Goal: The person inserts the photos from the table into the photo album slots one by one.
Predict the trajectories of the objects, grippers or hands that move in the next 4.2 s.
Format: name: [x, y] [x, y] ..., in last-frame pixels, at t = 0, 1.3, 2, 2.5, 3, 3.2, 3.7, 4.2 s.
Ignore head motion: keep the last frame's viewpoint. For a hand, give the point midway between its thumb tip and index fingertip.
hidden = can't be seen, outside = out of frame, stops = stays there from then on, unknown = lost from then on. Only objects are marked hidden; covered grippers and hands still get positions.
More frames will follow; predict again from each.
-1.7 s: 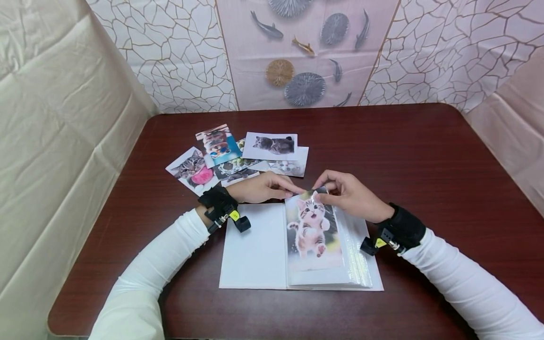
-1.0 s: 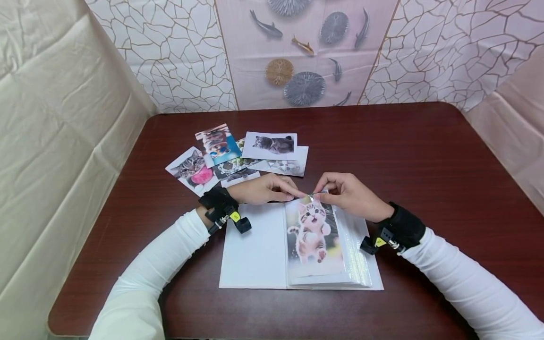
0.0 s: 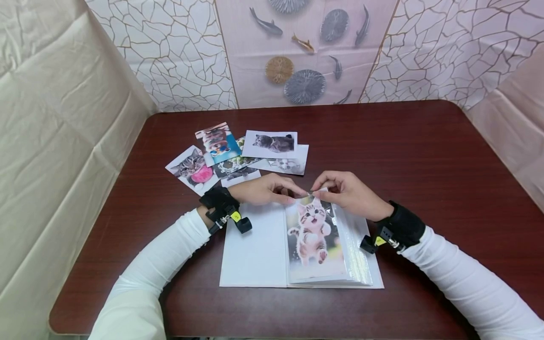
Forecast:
orange tabby kitten photo: [314, 234] [309, 231] [299, 230] [294, 230] hidden hidden hidden hidden
left hand: [305, 198] [303, 197] [294, 195] [291, 196] [282, 190] [276, 191] [263, 195] [259, 205]
right hand: [320, 193] [319, 183] [316, 194] [316, 199] [315, 201] stops

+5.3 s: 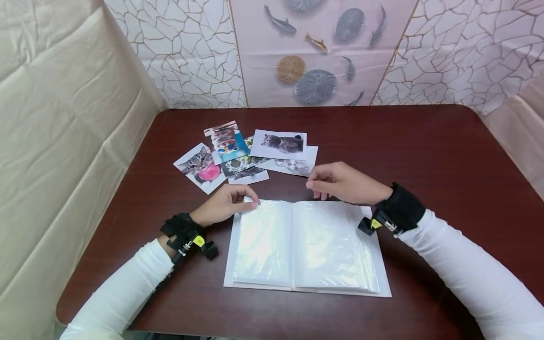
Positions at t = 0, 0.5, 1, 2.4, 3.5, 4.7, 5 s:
sitting grey cat photo: [279, 144] [279, 144] [278, 145] [279, 147] [282, 142] [292, 143] [289, 150]
right hand: [314, 189] [293, 157] [288, 146] [287, 142] [288, 131] [310, 140] [311, 148]

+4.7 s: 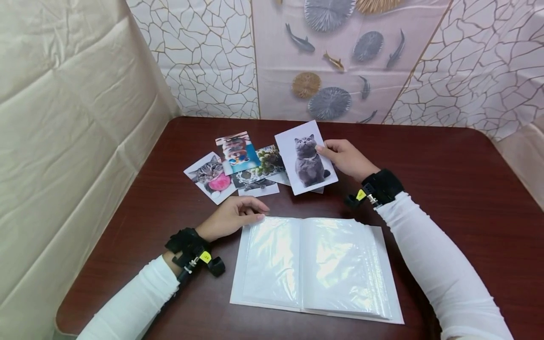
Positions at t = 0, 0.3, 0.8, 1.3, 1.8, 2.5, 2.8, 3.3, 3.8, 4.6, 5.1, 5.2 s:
sitting grey cat photo: [306, 157] [303, 164] [299, 171] [298, 176] [299, 176] [296, 174] [294, 175] [292, 173] [293, 171] [289, 176] stops
right hand: [324, 154] [325, 163] [319, 175] [321, 180] [321, 181] [317, 178] stops

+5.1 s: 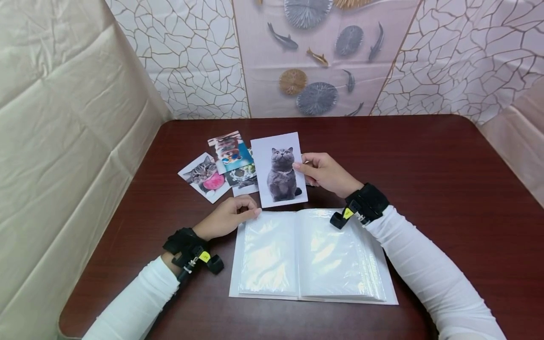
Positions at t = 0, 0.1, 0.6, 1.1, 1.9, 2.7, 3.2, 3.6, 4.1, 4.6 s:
sitting grey cat photo: [279, 170] [278, 168] [278, 165] [275, 171] [274, 174] [270, 177] [268, 179] [265, 181] [268, 186] [268, 187]
left hand: [264, 215] [264, 214] [264, 213] [263, 212] [263, 211] [260, 209] [259, 204] [263, 202] [256, 205] [256, 207]
right hand: [305, 171] [305, 171] [306, 168] [303, 171] [301, 175] [297, 177] [295, 179] [293, 182] [294, 188] [288, 165]

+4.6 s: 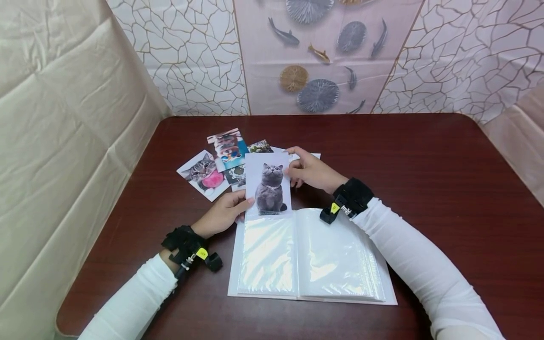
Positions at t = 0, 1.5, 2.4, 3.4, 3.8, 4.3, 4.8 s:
sitting grey cat photo: [268, 186] [268, 197] [270, 207] [270, 214] [270, 219] [270, 222] [270, 224]
left hand: [256, 206] [262, 198] [259, 189] [260, 189] [261, 191] [263, 193] [263, 195]
right hand: [288, 164] [283, 171] [284, 177] [285, 182] [286, 185] [287, 188] [287, 190]

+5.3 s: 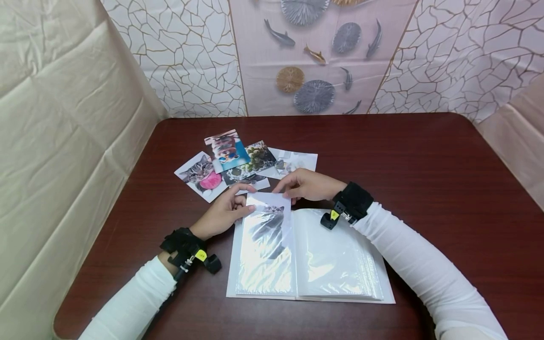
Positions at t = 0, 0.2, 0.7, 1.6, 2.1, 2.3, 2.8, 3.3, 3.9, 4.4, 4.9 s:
sitting grey cat photo: [267, 229] [267, 231] [267, 236] [268, 244] [268, 247] [268, 248] stops
left hand: [261, 198] [261, 199] [261, 202] [261, 206] [261, 207] [261, 207] [262, 208] [262, 209] [271, 199] [284, 176] [292, 162]
right hand: [284, 194] [284, 195] [283, 201] [284, 207] [286, 207] [286, 208] [289, 213] [299, 218] [325, 222] [333, 224] [335, 223]

